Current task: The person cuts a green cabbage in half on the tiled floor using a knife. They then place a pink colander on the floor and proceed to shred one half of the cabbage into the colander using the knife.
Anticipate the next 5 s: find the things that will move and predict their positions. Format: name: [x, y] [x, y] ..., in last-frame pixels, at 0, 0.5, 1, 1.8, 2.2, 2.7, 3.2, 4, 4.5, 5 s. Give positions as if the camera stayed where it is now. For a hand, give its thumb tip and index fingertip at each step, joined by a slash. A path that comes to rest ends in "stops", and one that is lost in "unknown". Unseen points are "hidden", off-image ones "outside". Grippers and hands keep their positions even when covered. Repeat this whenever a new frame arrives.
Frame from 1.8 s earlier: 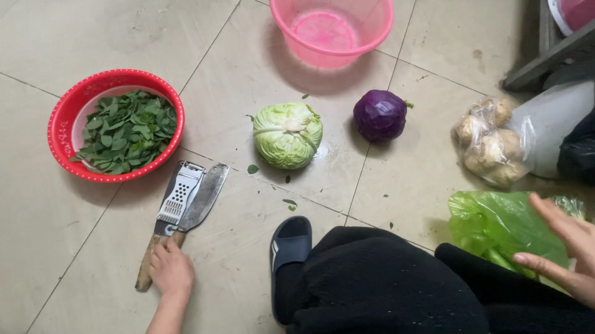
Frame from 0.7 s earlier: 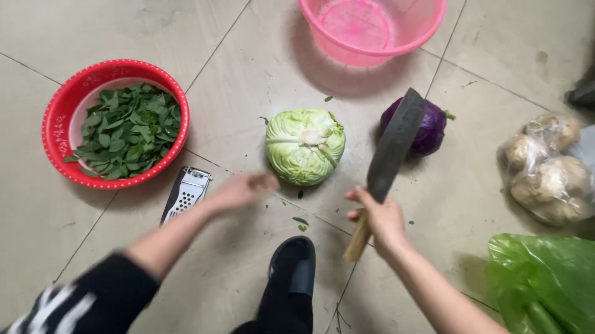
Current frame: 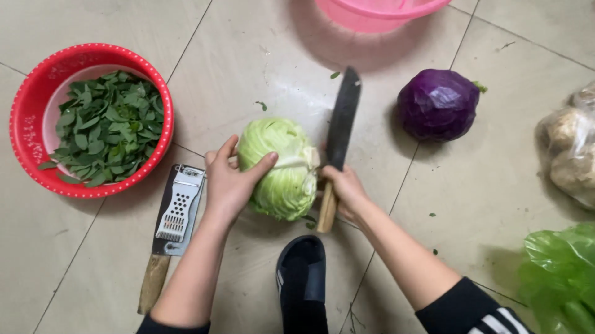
wooden-handled kitchen knife: [338, 144] [376, 179] [335, 226] [318, 184] [324, 193] [315, 183] [319, 200] [355, 228] [363, 238] [363, 238]
green cabbage: [277, 169] [284, 182] [280, 185] [280, 185] [281, 180] [280, 180] [275, 180] [231, 199] hidden hidden
cabbage stem piece: hidden hidden hidden hidden hidden [429, 189] [429, 189] [429, 189] [495, 152] hidden
left hand: [276, 158]/[234, 139] [301, 175]/[243, 150] [292, 176]/[247, 152] [291, 173]/[248, 150] [296, 164]/[254, 144] [294, 163]/[252, 144] [286, 162]/[248, 144] [213, 211]/[207, 198] unknown
right hand: [317, 173]/[319, 167] [366, 229]/[375, 215] [352, 269]/[351, 257] [339, 228]/[333, 220] [344, 239]/[339, 230] [333, 223]/[328, 218] [335, 242]/[331, 235] [368, 262]/[374, 244] [397, 179]/[414, 156] outside

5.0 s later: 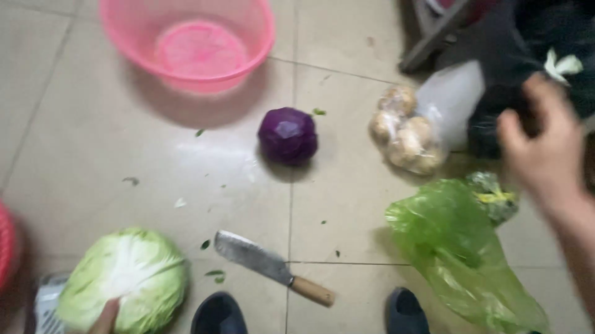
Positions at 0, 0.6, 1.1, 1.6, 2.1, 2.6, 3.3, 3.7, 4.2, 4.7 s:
wooden-handled kitchen knife: [271, 267] [294, 250] [238, 220] [233, 234] [235, 236] [223, 231] [215, 229] [227, 239] [240, 243] [289, 306]
green cabbage: hidden [164, 242] [208, 222] [213, 217] [214, 217] [215, 216] [219, 218] [217, 218] [220, 219] [200, 239]
right hand: [495, 125]/[504, 97] [310, 278]/[310, 275] [262, 269]/[268, 247] [262, 282]/[264, 255] [265, 278]/[268, 253] [248, 263]/[261, 254] [234, 258]/[243, 247] [246, 272]/[254, 262] [247, 273]/[257, 265] outside/[321, 333]

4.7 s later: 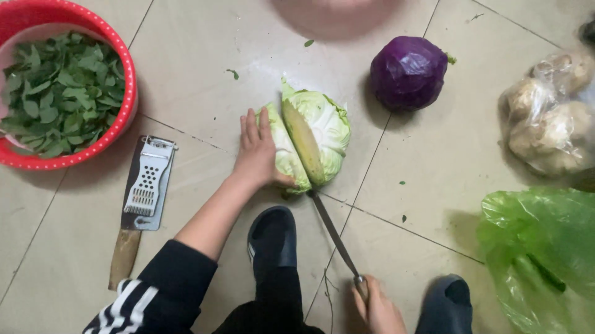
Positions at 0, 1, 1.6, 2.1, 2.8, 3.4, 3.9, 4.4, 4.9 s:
wooden-handled kitchen knife: [339, 246] [427, 191] stops
green cabbage: [282, 153] [203, 174] [215, 133] [191, 128] [189, 134] stops
green cabbage half: [321, 133] [321, 133] [321, 133] [321, 133] [321, 133] [311, 134] [372, 171] [487, 139] [487, 143]
loose green cabbage leaf: hidden [225, 227] [218, 222] [230, 232] outside hidden hidden hidden hidden
left hand: [297, 186]/[261, 111] [170, 174]/[194, 158] [200, 134]/[190, 143] [180, 131]/[146, 165] [215, 172]/[196, 159] [236, 182]/[227, 169] [223, 184]/[214, 172] [145, 218]/[112, 208] [137, 243]/[102, 230]
right hand: [354, 291]/[363, 281] [379, 212]/[413, 200] [214, 211]/[220, 199] [235, 254]/[237, 233] outside [304, 151]/[354, 123] [392, 172]/[397, 159] [493, 142]/[495, 150] unknown

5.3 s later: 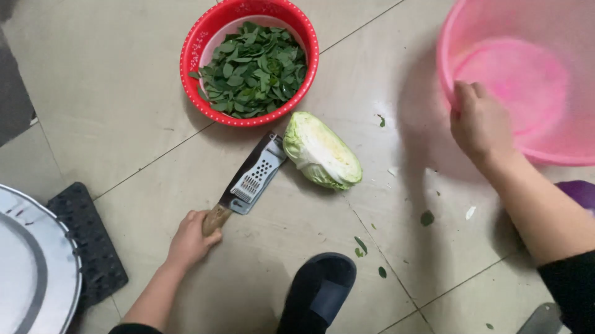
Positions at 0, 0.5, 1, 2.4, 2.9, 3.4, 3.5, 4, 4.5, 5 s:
wide slicing knife with metal guard: [240, 190] [181, 165] [494, 269] outside [543, 312] [489, 228] [458, 213] [397, 261] [412, 224] [402, 249]
green cabbage: [322, 151] [322, 151] [322, 151] [324, 172] [335, 191] [375, 218] [374, 219] [375, 218] [376, 216] [380, 214]
pink plastic colander: [525, 74] [435, 294] [440, 290] [442, 267] [400, 223] stops
small metal grater peeler: [259, 170] [255, 193] stops
left hand: [219, 233]/[211, 220] [202, 245]/[187, 240] outside/[388, 309] [326, 181]/[316, 152] [339, 228]/[338, 162] [381, 263]/[380, 179] [383, 271]/[372, 182] [372, 261]/[369, 192] [378, 256]/[384, 203] [384, 253]/[387, 196]
right hand: [450, 108]/[459, 87] outside outside/[422, 322] outside outside [461, 301]/[477, 273] [443, 291]/[449, 262] [400, 329]/[398, 296] [405, 282]/[398, 257] [409, 316]/[401, 285]

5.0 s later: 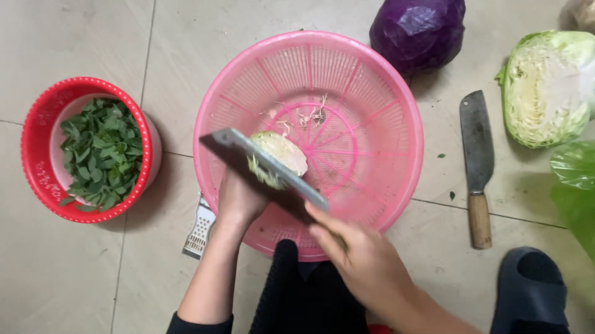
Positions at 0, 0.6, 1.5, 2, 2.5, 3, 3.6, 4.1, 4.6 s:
wide slicing knife with metal guard: [271, 181] [275, 152] [284, 161] [283, 155] [272, 162] [280, 158] [281, 168] [271, 164] [285, 156]
green cabbage: [277, 160] [277, 163] [279, 160] [271, 164] [276, 174] [276, 173] [274, 170] [274, 175] [276, 170]
left hand: [292, 188]/[260, 145] [295, 194]/[257, 143] [299, 193]/[262, 146] [290, 196]/[235, 138] [289, 193]/[257, 154] [296, 197]/[249, 153] [289, 203]/[243, 150] [287, 197]/[243, 148] [301, 209]/[231, 142]
right hand: [316, 222]/[306, 202] [310, 193]/[301, 181] [317, 199]/[309, 189] [316, 188]/[303, 182] [304, 213]/[299, 195] [306, 195]/[302, 184] [313, 207]/[304, 197] [302, 204]/[294, 194] [316, 189]/[305, 182]

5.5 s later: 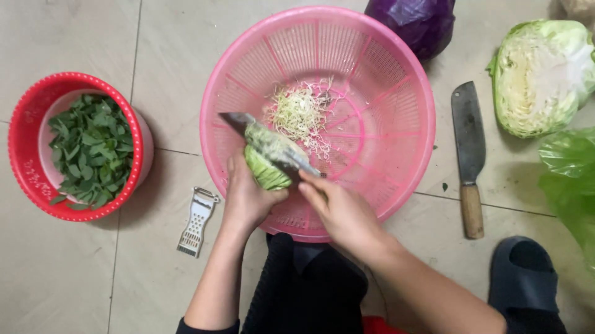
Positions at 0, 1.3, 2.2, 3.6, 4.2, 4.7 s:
wide slicing knife with metal guard: [277, 151] [273, 179] [273, 166] [266, 185] [264, 163] [259, 202]
green cabbage: [272, 162] [256, 177] [258, 180] stops
left hand: [285, 196]/[243, 143] [282, 199]/[252, 162] [282, 203]/[237, 157] [277, 202]/[229, 155] [283, 209]/[233, 159] [287, 207]/[240, 155]
right hand: [305, 189]/[299, 178] [318, 228]/[306, 210] [294, 191]/[292, 185] [310, 233]/[301, 209] [290, 192]/[286, 184] [310, 247]/[299, 225]

